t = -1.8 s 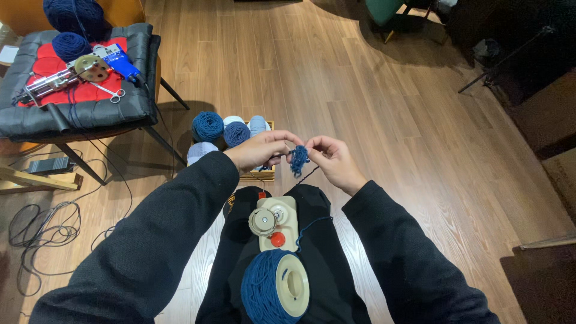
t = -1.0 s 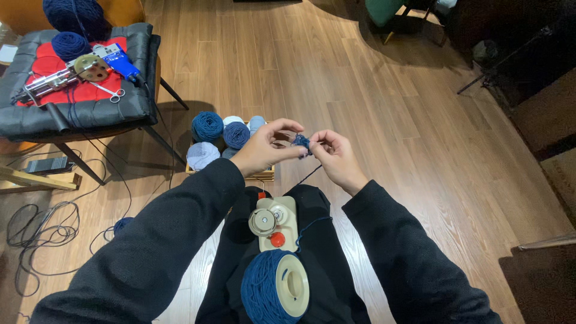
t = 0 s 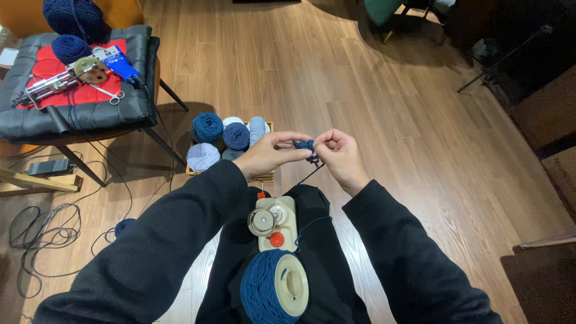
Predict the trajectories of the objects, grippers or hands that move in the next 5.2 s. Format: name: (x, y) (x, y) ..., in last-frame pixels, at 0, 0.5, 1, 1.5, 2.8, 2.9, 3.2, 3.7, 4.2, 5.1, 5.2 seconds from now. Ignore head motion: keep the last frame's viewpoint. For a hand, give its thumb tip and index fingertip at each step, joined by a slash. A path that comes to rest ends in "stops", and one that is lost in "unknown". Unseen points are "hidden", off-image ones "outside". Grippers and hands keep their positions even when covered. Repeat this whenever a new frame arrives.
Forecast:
tangled piece of blue yarn: (307, 148) (308, 156) (298, 150) (270, 144) (200, 170) (190, 159) (183, 147) (256, 124) (277, 137) (250, 141) (253, 140)
left hand: (315, 158)/(315, 141) (308, 166)/(311, 150) (287, 141)/(292, 142) (243, 118)/(246, 119) (194, 169)/(195, 150) (191, 167)/(187, 143) (184, 149)/(177, 139) (255, 136)/(267, 120) (267, 137)/(290, 117) (234, 140)/(248, 117) (242, 144)/(255, 117)
right hand: (313, 150)/(313, 145) (309, 157)/(308, 142) (322, 161)/(315, 146) (315, 163)/(316, 154) (368, 147)/(369, 146) (367, 148)/(368, 146) (364, 153)/(364, 152) (325, 177)/(326, 173) (317, 139)/(312, 147) (344, 161)/(344, 169) (347, 153)/(348, 155)

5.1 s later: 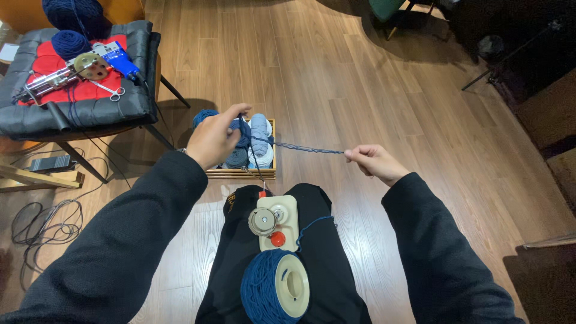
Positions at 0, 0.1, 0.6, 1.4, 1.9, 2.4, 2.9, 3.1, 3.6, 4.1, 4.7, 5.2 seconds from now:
tangled piece of blue yarn: (252, 137) (255, 137) (282, 142) (278, 153) (277, 157) (232, 148) (233, 160) (227, 165) (241, 115) (240, 103) (153, 145) (112, 183)
left hand: (236, 135)/(250, 112) (244, 140)/(257, 113) (277, 149)/(292, 110) (272, 174)/(289, 129) (273, 184)/(284, 132) (216, 150)/(215, 121) (232, 157)/(231, 162) (236, 149)/(231, 164) (240, 65)/(260, 88) (191, 39)/(223, 55) (66, 120)/(90, 121) (30, 145)/(40, 161)
right hand: (347, 158)/(347, 166) (350, 150)/(350, 152) (285, 157)/(288, 135) (290, 160)/(291, 148) (282, 184)/(291, 179) (326, 172)/(339, 172) (365, 135)/(368, 147) (349, 120)/(346, 123) (295, 159)/(293, 153) (282, 157)/(280, 169) (416, 153)/(411, 156) (445, 168)/(447, 167)

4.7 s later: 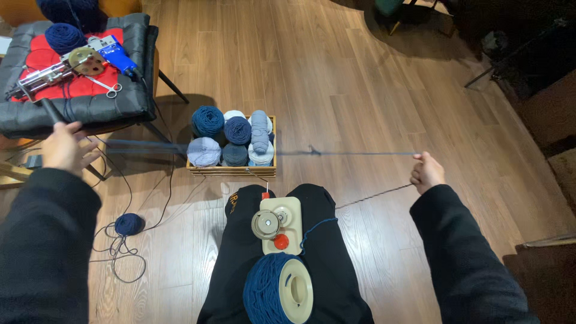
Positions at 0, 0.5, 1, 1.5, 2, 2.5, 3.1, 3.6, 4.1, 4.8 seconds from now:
tangled piece of blue yarn: (153, 147) (110, 186) (127, 168) (255, 96) (239, 91) (237, 126) (241, 132) (249, 154) stops
left hand: (62, 120)/(87, 120) (25, 146)/(36, 162) (40, 107)/(104, 126) (211, 15)/(270, 52) (170, 14)/(226, 33) (238, 89)/(199, 79) (223, 76)/(233, 104) (275, 99)/(282, 132) (269, 87)/(282, 131) (253, 141)/(262, 148)
right hand: (421, 154)/(416, 158) (449, 169)/(451, 168) (435, 165)/(425, 170) (296, 158)/(297, 138) (311, 154)/(304, 159) (341, 169)/(340, 170) (341, 180)/(340, 182) (322, 185)/(324, 183) (259, 175)/(253, 154) (284, 146)/(279, 150)

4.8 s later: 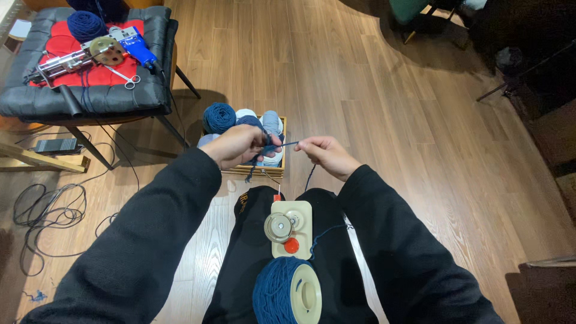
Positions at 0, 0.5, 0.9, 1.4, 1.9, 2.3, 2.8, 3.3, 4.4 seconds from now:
tangled piece of blue yarn: (264, 150) (266, 143) (263, 144) (285, 151) (258, 162) (209, 178) (197, 186) (186, 182) (199, 138)
left hand: (271, 141)/(279, 148) (275, 146)/(272, 142) (257, 140)/(254, 149) (294, 144)/(299, 134) (268, 148)/(274, 156) (220, 166)/(224, 175) (206, 176)/(210, 186) (194, 171)/(200, 178) (205, 139)/(206, 138)
right hand: (300, 148)/(295, 152) (300, 140)/(294, 143) (305, 137)/(300, 140) (291, 133)/(287, 143) (316, 132)/(321, 140) (366, 122)/(370, 129) (383, 124)/(387, 132) (372, 130)/(376, 139) (211, 149)/(207, 139)

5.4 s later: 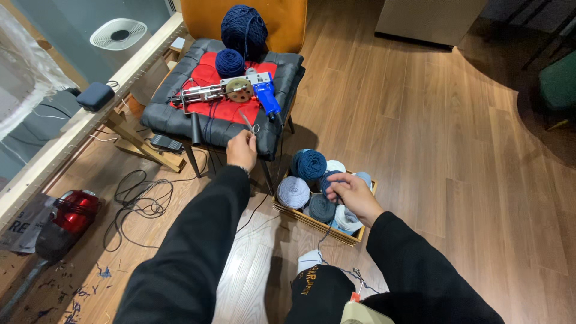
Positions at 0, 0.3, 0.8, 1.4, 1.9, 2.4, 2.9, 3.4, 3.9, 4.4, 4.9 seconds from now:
small silver scissors: (249, 125) (293, 147) (348, 160) (340, 169) (349, 184) (354, 215) (350, 225) (347, 222) (347, 221) (347, 214) (358, 200)
tangled piece of blue yarn: (331, 187) (320, 179) (320, 174) (318, 181) (300, 180) (297, 188) (305, 191) (308, 193) (310, 190) (318, 199) (286, 205)
left hand: (257, 138)/(255, 140) (291, 167)/(293, 165) (329, 193)/(319, 179) (327, 188)/(328, 188) (305, 180)/(315, 180) (304, 180)/(316, 183) (310, 178)/(325, 186) (311, 180)/(326, 190) (318, 182)/(329, 192) (329, 194)/(335, 207) (277, 202)/(277, 195)
right hand: (333, 187)/(331, 183) (328, 160)/(318, 175) (343, 159)/(326, 160) (333, 175)/(320, 175) (348, 196)/(340, 208) (357, 238)/(354, 243) (354, 242)/(348, 249) (354, 241)/(342, 245) (356, 243)/(342, 246) (350, 235)/(344, 239) (347, 216)/(344, 215)

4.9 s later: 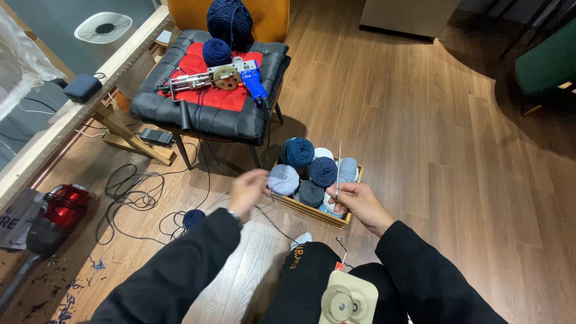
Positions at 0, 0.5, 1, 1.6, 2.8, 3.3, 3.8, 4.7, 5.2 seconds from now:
small silver scissors: (337, 177) (315, 186) (281, 175) (242, 145) (228, 118) stops
tangled piece of blue yarn: (275, 193) (247, 199) (220, 206) stops
left hand: (263, 186)/(264, 180) (243, 179)/(248, 187) (277, 164)/(293, 178) (260, 149)/(257, 155) (283, 175)/(285, 174) (314, 316)/(318, 306) outside outside outside
right hand: (329, 195)/(327, 194) (317, 207)/(313, 202) (311, 191)/(314, 172) (342, 198)/(346, 214) (436, 185)/(440, 190) (373, 239)/(369, 237) outside outside outside

